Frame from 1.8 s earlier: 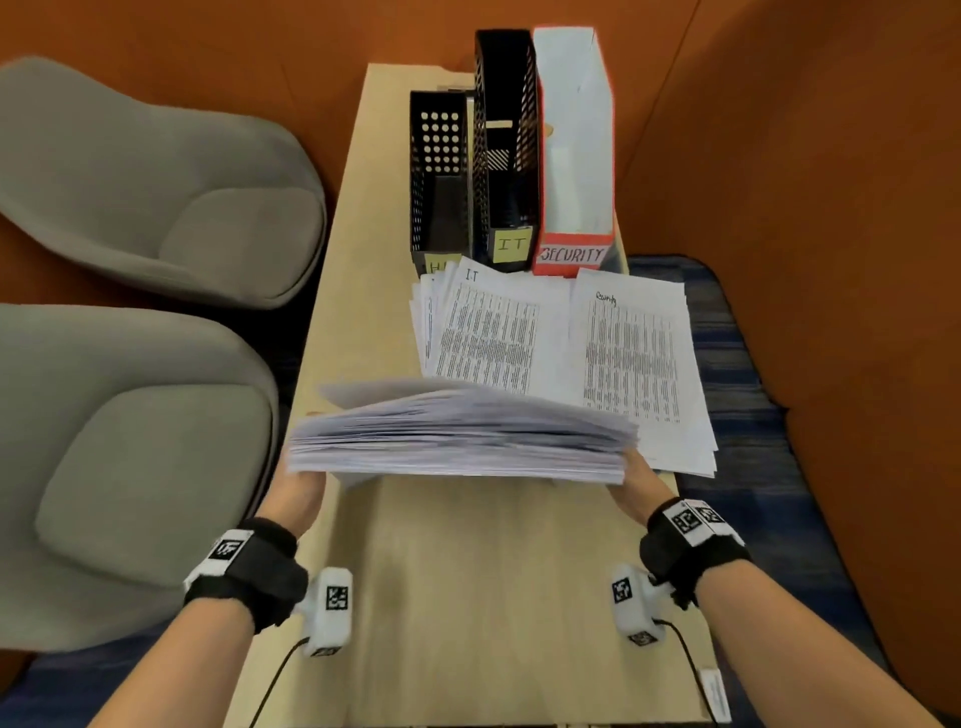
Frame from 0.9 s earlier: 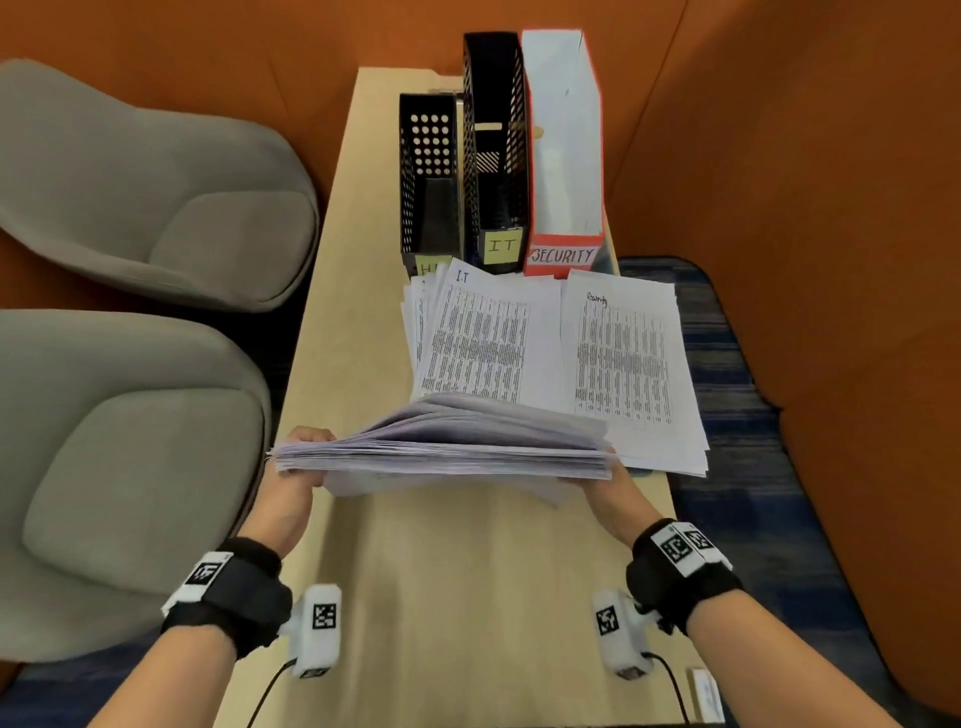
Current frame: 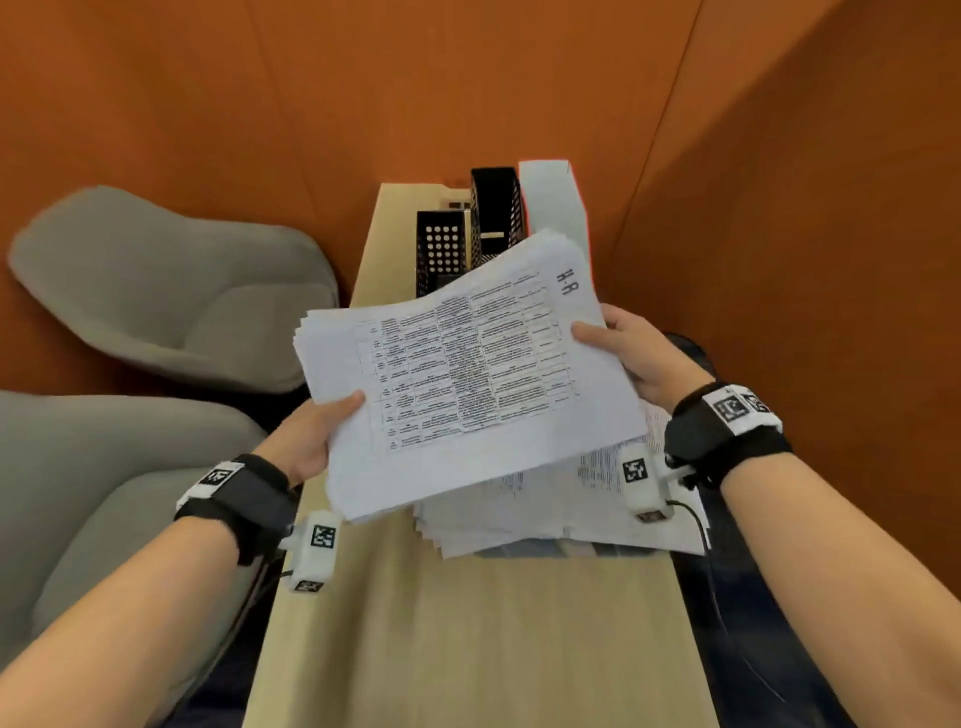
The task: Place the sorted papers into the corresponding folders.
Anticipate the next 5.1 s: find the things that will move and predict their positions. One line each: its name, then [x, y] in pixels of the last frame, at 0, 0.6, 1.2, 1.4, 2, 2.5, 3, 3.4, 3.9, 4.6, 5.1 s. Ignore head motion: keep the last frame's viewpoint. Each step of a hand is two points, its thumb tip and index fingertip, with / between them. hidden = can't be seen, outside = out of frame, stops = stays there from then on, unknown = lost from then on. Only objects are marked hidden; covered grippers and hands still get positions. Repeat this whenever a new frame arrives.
stack of papers marked HR: [473, 375] [473, 184] [458, 258] [445, 257] [434, 261] [418, 257] stops
stack of papers marked IT: [488, 513] [488, 513] [488, 513] [488, 513] [488, 513] [488, 513] [469, 434] [468, 445] [436, 493] [461, 454] [473, 450]
black mesh file holder labeled HR: [440, 249] [440, 249] [440, 249] [421, 193] [439, 263] [440, 296] [439, 310] stops
left hand: [367, 394]/[381, 380] [411, 256]/[418, 249] [429, 350]/[427, 350] [422, 343]/[421, 352] [422, 343]/[430, 350] [419, 354]/[420, 332] [439, 445]/[397, 443] [441, 437]/[419, 446] [394, 491]/[384, 477] [451, 432]/[417, 445] [445, 437]/[415, 442]
right hand: [575, 333]/[562, 317] [516, 188]/[509, 190] [478, 253]/[472, 261] [480, 253]/[469, 241] [455, 281]/[446, 284] [517, 376]/[530, 380] [496, 438]/[518, 400] [495, 455]/[525, 415] [509, 464]/[543, 442] [520, 456]/[539, 442] [522, 456]/[538, 431]

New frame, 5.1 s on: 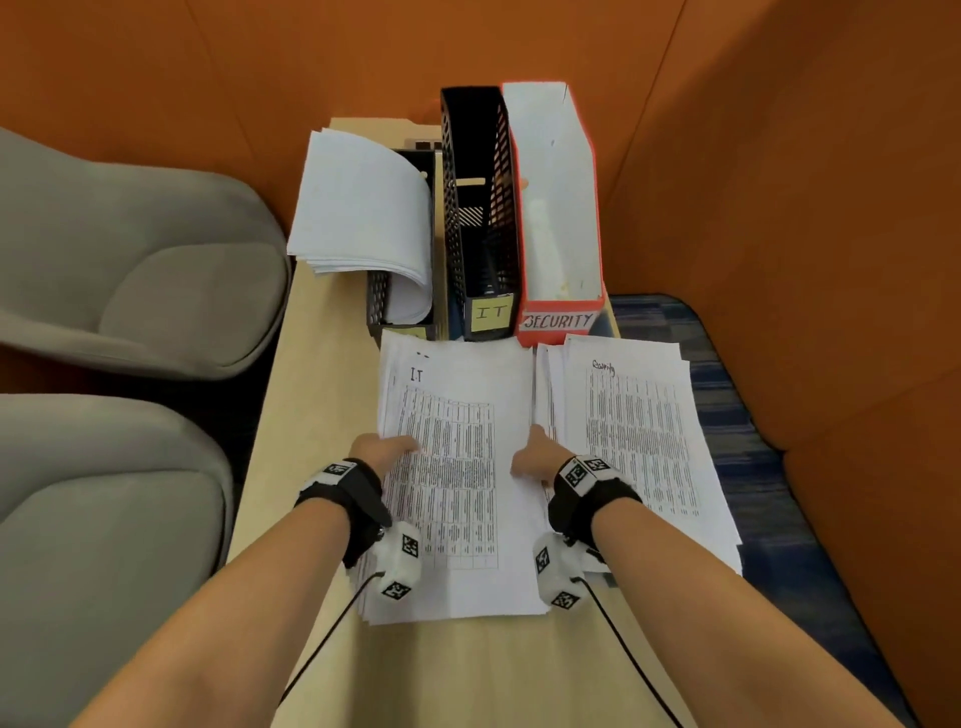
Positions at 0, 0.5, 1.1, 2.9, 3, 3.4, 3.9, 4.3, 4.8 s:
stack of papers marked IT: [453, 477] [429, 379] [411, 323] hidden [530, 146] [500, 180] stops
stack of papers marked Security: [643, 444] [643, 444] [643, 444] [643, 444] [643, 444] [643, 444] [643, 444] [618, 454] [640, 387]
black mesh file holder labeled IT: [480, 215] [480, 215] [480, 215] [467, 218] [472, 222] [480, 211] [489, 195] [503, 187] [503, 187]
left hand: [418, 445]/[381, 448] [358, 398]/[357, 371] [353, 320]/[342, 295] [462, 308]/[478, 308] [463, 306]/[476, 307] [463, 301]/[466, 307] [486, 303]/[490, 299] [568, 441]/[536, 422] [565, 381]/[558, 363]
right hand: [515, 465]/[533, 429] [500, 386]/[500, 347] [460, 335]/[458, 292] unknown

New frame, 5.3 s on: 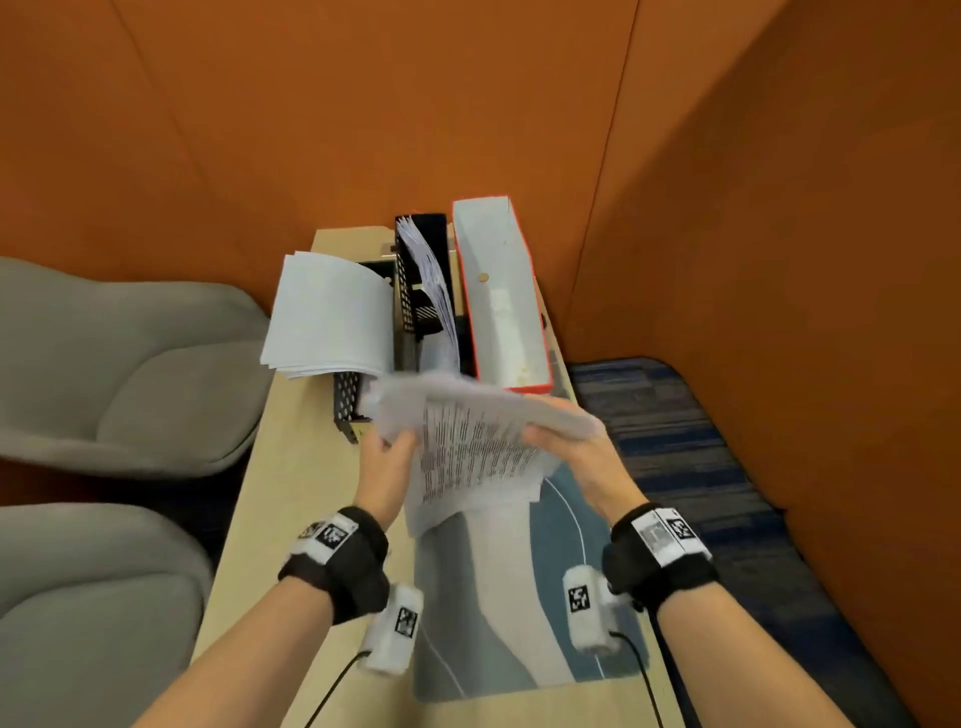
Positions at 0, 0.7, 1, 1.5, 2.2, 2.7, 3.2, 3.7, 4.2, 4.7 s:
stack of papers marked Security: [475, 446] [476, 392] [451, 424] [596, 181] [493, 302] [509, 299] [508, 298] [508, 317] [507, 341] [506, 348]
red and white file box labeled SECURITY: [502, 303] [502, 303] [502, 303] [503, 313] [497, 327] stops
left hand: [419, 433]/[428, 419] [399, 386]/[402, 386] [415, 418]/[422, 408] [498, 391]/[505, 358] [490, 423]/[500, 424] [496, 422]/[502, 425] [514, 378]/[489, 329] [525, 349]/[515, 331] [462, 347]/[427, 335] [448, 393]/[446, 402]
right hand: [520, 430]/[523, 400] [524, 382]/[532, 352] [523, 453]/[516, 453] [597, 244]/[591, 245] [509, 364]/[509, 377] [527, 332]/[530, 334] [553, 306]/[544, 309] [495, 393]/[508, 361] [524, 388]/[524, 385] [541, 395]/[560, 379]

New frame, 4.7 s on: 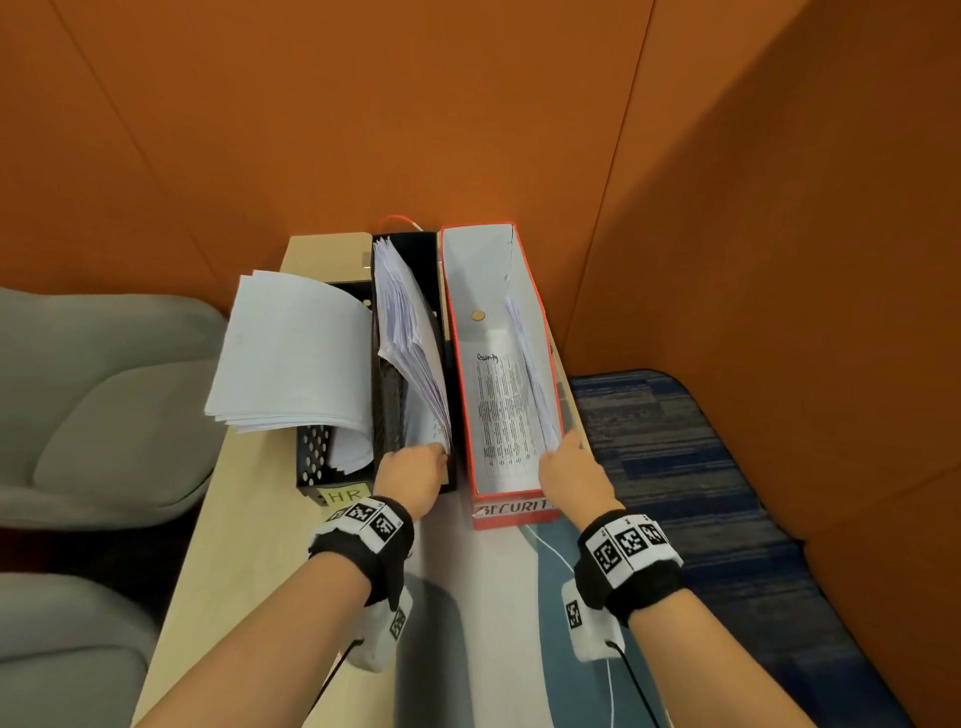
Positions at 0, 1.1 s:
left hand: [437, 451]/[435, 461] [364, 477]/[382, 474]
right hand: [553, 456]/[574, 432] [542, 466]/[546, 439]

